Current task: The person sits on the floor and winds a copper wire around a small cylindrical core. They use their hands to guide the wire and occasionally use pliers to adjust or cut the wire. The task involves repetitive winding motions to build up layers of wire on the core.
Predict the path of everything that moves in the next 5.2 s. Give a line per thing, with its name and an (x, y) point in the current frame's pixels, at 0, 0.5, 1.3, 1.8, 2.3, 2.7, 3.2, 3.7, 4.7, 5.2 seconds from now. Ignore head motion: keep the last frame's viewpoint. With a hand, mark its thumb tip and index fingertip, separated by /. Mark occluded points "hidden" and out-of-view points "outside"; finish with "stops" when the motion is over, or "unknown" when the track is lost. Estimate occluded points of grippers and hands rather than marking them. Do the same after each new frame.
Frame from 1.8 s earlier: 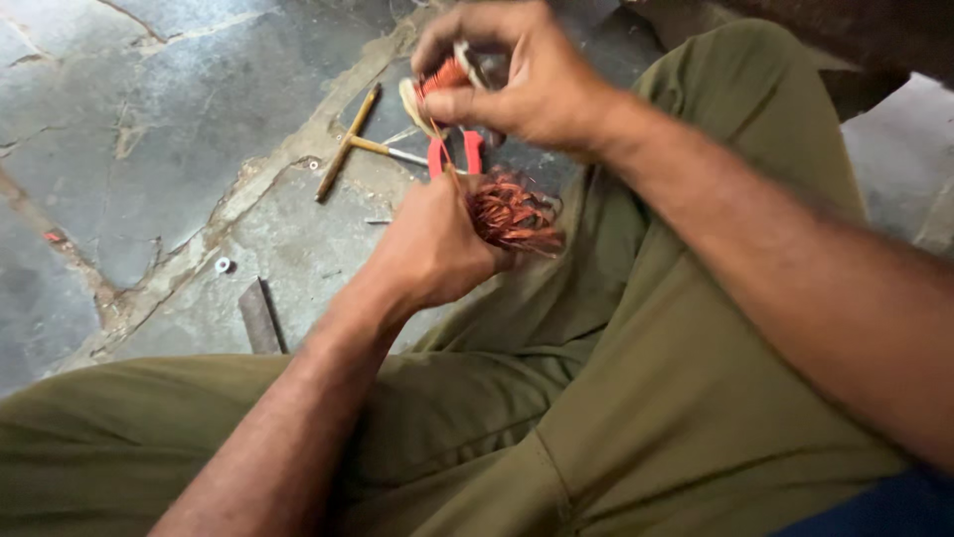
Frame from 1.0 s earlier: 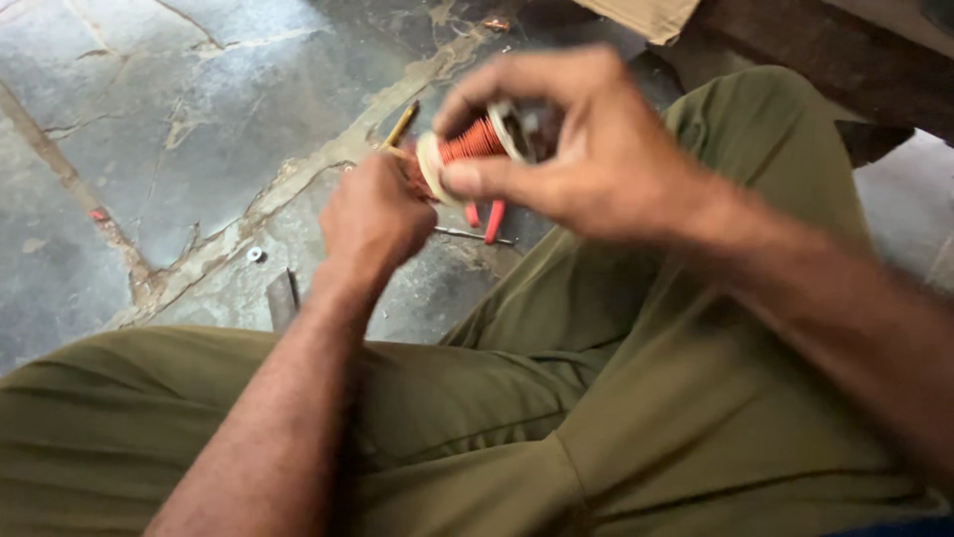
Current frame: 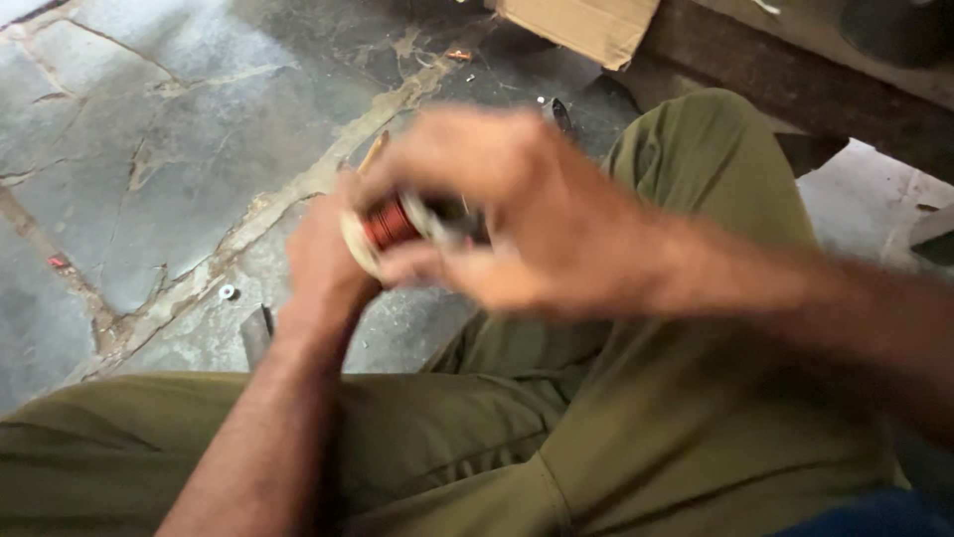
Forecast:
white bobbin wound with copper wire: (391, 227) (485, 210) (469, 234) outside (439, 230) (475, 91) (415, 89) (512, 218) (491, 115) (494, 170)
tangled bundle of copper wire: (375, 155) (352, 148) (320, 149) (440, 154) (410, 193) (337, 116) (420, 212) (336, 125) (431, 186) (374, 144)
left hand: (407, 217)/(405, 203) (364, 171)/(341, 158) (333, 183)/(306, 160) (461, 205)/(460, 159) (423, 228)/(411, 193) (391, 183)/(389, 132) (395, 249)/(408, 214) (365, 188)/(362, 165) (454, 266)/(451, 233) (414, 207)/(385, 204)
right hand: (401, 248)/(384, 188) (476, 232)/(463, 190) (459, 255)/(448, 213) (427, 31)/outside (463, 264)/(436, 210) (462, 107)/(462, 70) (427, 166)/(408, 105) (507, 232)/(493, 193) (501, 117)/(467, 109) (490, 216)/(452, 140)

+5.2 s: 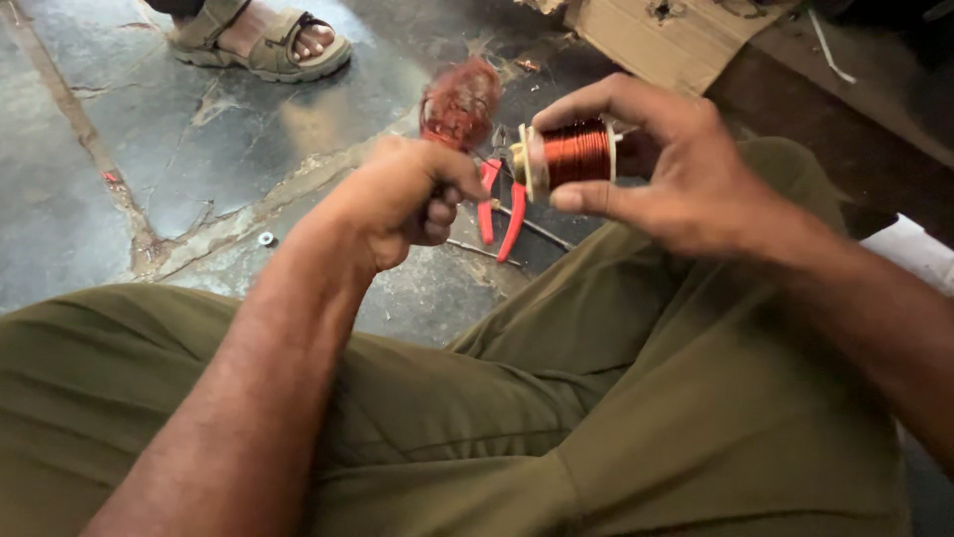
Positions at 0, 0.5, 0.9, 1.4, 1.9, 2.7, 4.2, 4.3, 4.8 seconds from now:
white bobbin wound with copper wire: (574, 157) (545, 114) (536, 244) (544, 208) (542, 17) (541, 17) (570, 24) (566, 86) (558, 26)
tangled bundle of copper wire: (455, 115) (521, 163) (476, 145) (501, 136) (539, 205) (547, 190) (557, 196) (485, 102) (548, 202)
left hand: (477, 184)/(451, 175) (515, 229)/(525, 197) (486, 197)/(474, 178) (480, 206)/(490, 164) (501, 232)/(504, 184) (517, 223)/(517, 175) (515, 231)/(525, 183) (482, 176)/(480, 124) (506, 222)/(506, 177)
right hand: (558, 201)/(541, 120) (545, 164)/(506, 104) (572, 248)/(514, 225) (561, 234)/(529, 179) (557, 72)/(520, 39) (559, 77)/(530, 46) (573, 63)/(560, 37) (559, 140)/(540, 85) (576, 92)/(570, 55)

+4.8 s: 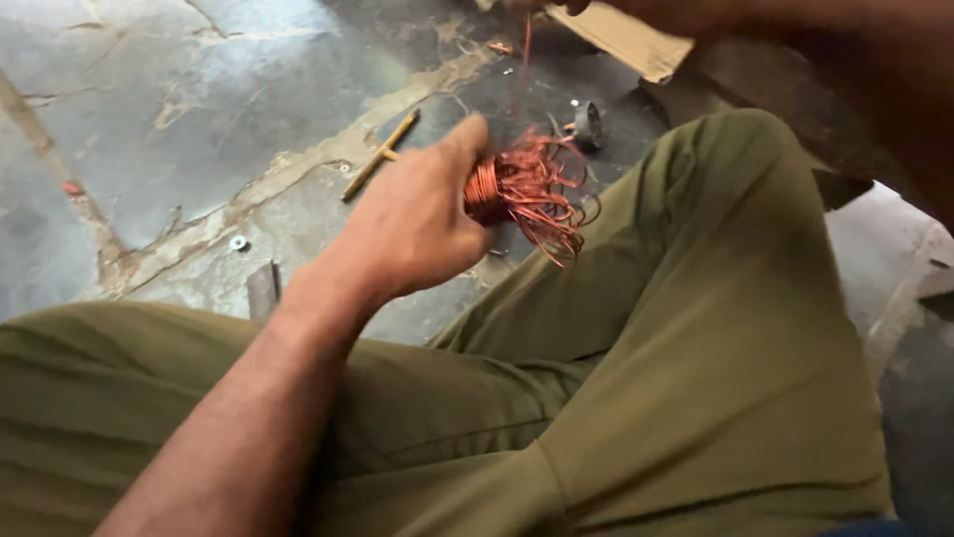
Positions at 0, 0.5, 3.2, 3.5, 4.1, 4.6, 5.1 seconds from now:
white bobbin wound with copper wire: (514, 4) (509, 170) hidden (517, 148) (512, 199) (548, 84) (542, 197)
tangled bundle of copper wire: (517, 191) (429, 171) (377, 76) (440, 188) (343, 74) (478, 111) (429, 117)
left hand: (476, 213)/(472, 167) (422, 192)/(420, 148) (432, 133)/(427, 86) (416, 223)/(438, 194) (392, 129)/(388, 131) (494, 198)/(507, 174) (437, 171)/(438, 138)
right hand: (538, 74)/(530, 35) (556, 227)/(523, 138) unknown

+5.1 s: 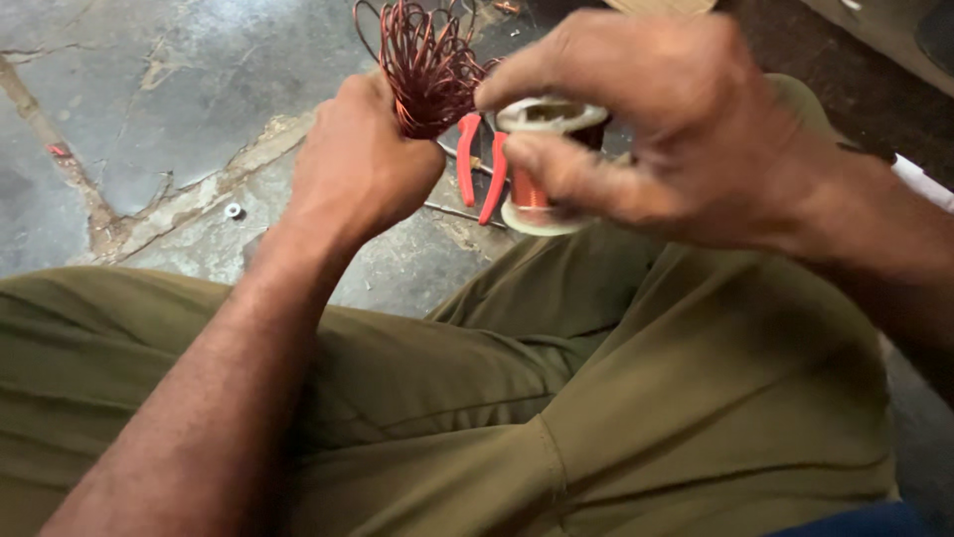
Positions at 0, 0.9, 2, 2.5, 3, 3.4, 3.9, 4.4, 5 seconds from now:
white bobbin wound with copper wire: (549, 167) (548, 49) (539, 83) (524, 162) (577, 39) (512, 170) (475, 179) (586, 45) (522, 197)
tangled bundle of copper wire: (426, 82) (545, 205) (369, 93) (428, 57) (497, 106) (435, 82) (353, 67) (574, 164) (459, 99)
left hand: (435, 141)/(437, 105) (545, 261)/(556, 184) (314, 8)/(387, 63) (453, 42)/(440, 68) (546, 133)/(524, 122) (456, 27)/(463, 45) outside/(367, 28) (610, 195)/(591, 202) (487, 56)/(498, 90)
right hand: (521, 158)/(495, 100) (569, 114)/(571, 39) (528, 161)/(586, 55) (579, 176)/(543, 118) (618, 38)/(595, 46) (516, 172)/(516, 84) (495, 221)/(514, 155) (651, 97)/(657, 52) (554, 218)/(539, 140)

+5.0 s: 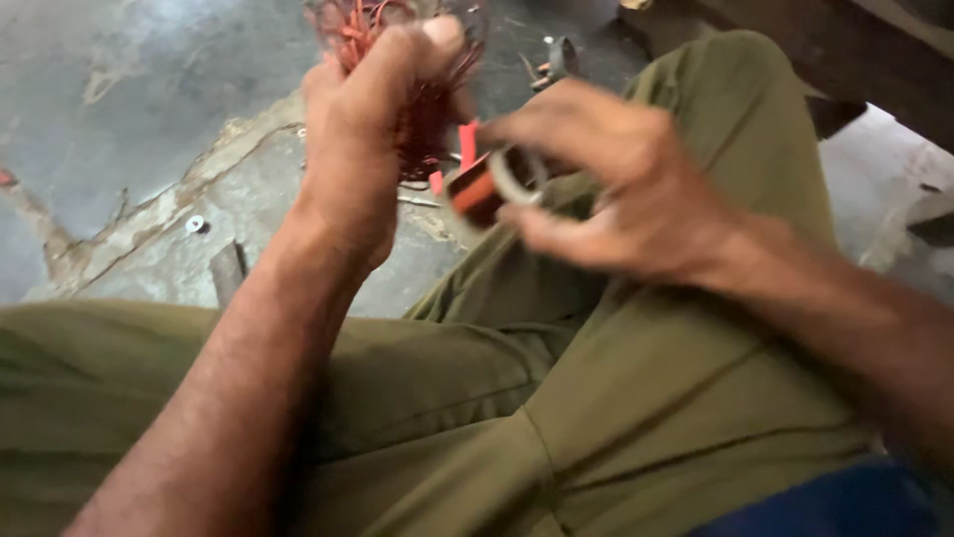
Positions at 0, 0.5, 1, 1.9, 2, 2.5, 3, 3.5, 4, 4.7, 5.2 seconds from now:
white bobbin wound with copper wire: (487, 188) (438, 189) (435, 135) (432, 82) (426, 98) (442, 18) (435, 82) (452, 33) (429, 87) (295, 39) (398, 86)
tangled bundle of copper wire: (407, 90) (359, 106) (477, 151) (385, 90) (368, 82) (357, 81) (301, 65) (396, 139) (458, 191) (430, 143) (475, 58)
left hand: (433, 40)/(451, 75) (393, 13)/(405, 56) (464, 49)/(532, 134) (398, 39)/(422, 64) (356, 16)/(387, 48) (367, 35)/(383, 64) (359, 58)/(321, 62) (433, 135)/(415, 137) (477, 134)/(423, 8) outside/(302, 34) (386, 45)/(395, 42)
right hand: (524, 207)/(499, 127) (493, 239)/(464, 187) unknown

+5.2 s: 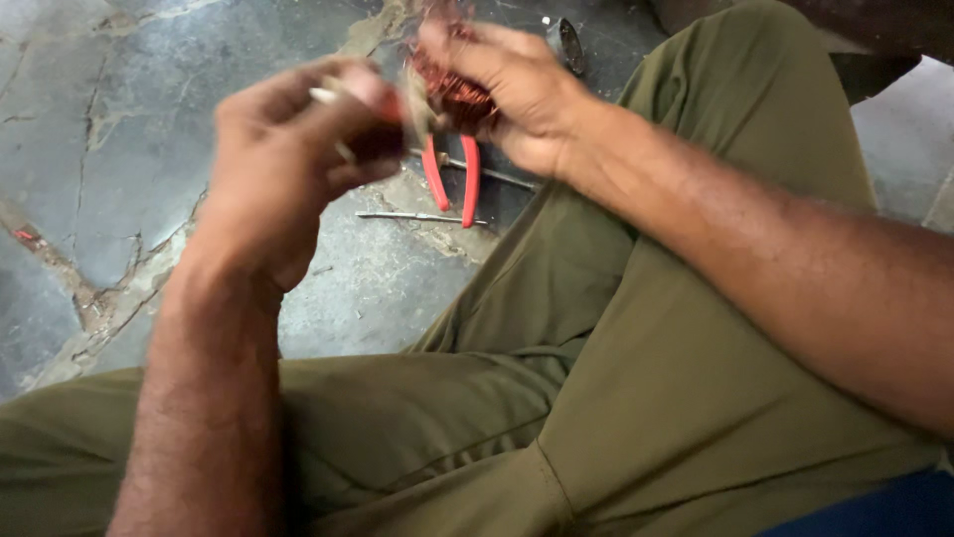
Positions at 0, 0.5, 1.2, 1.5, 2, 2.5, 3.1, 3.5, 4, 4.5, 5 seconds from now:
white bobbin wound with copper wire: (376, 122) (360, 146) (380, 116) (301, 91) (349, 86) (402, 177) (356, 134) (389, 85) (395, 138) (339, 110) (414, 75)
tangled bundle of copper wire: (455, 78) (425, 61) (429, 31) (392, 73) (446, 85) (429, 61) (438, 237) (436, 132) (431, 38) (439, 240) (495, 30)
left hand: (354, 86)/(367, 73) (382, 131)/(357, 118) (348, 108)/(357, 84) (250, 57)/(290, 67) (293, 54)/(328, 53) (409, 178)/(392, 152) (317, 105)/(333, 119) (342, 73)/(364, 74) (349, 113)/(367, 133) (283, 73)/(325, 102) (350, 54)/(389, 57)
right hand: (428, 41)/(419, 38) (433, 19)/(403, 25) outside (438, 108)/(379, 68) (443, 136)/(459, 64) (437, 44)/(406, 36) (448, 273)/(424, 220) (420, 160)/(420, 116) (454, 19)/outside (439, 278)/(410, 254) outside/(462, 8)

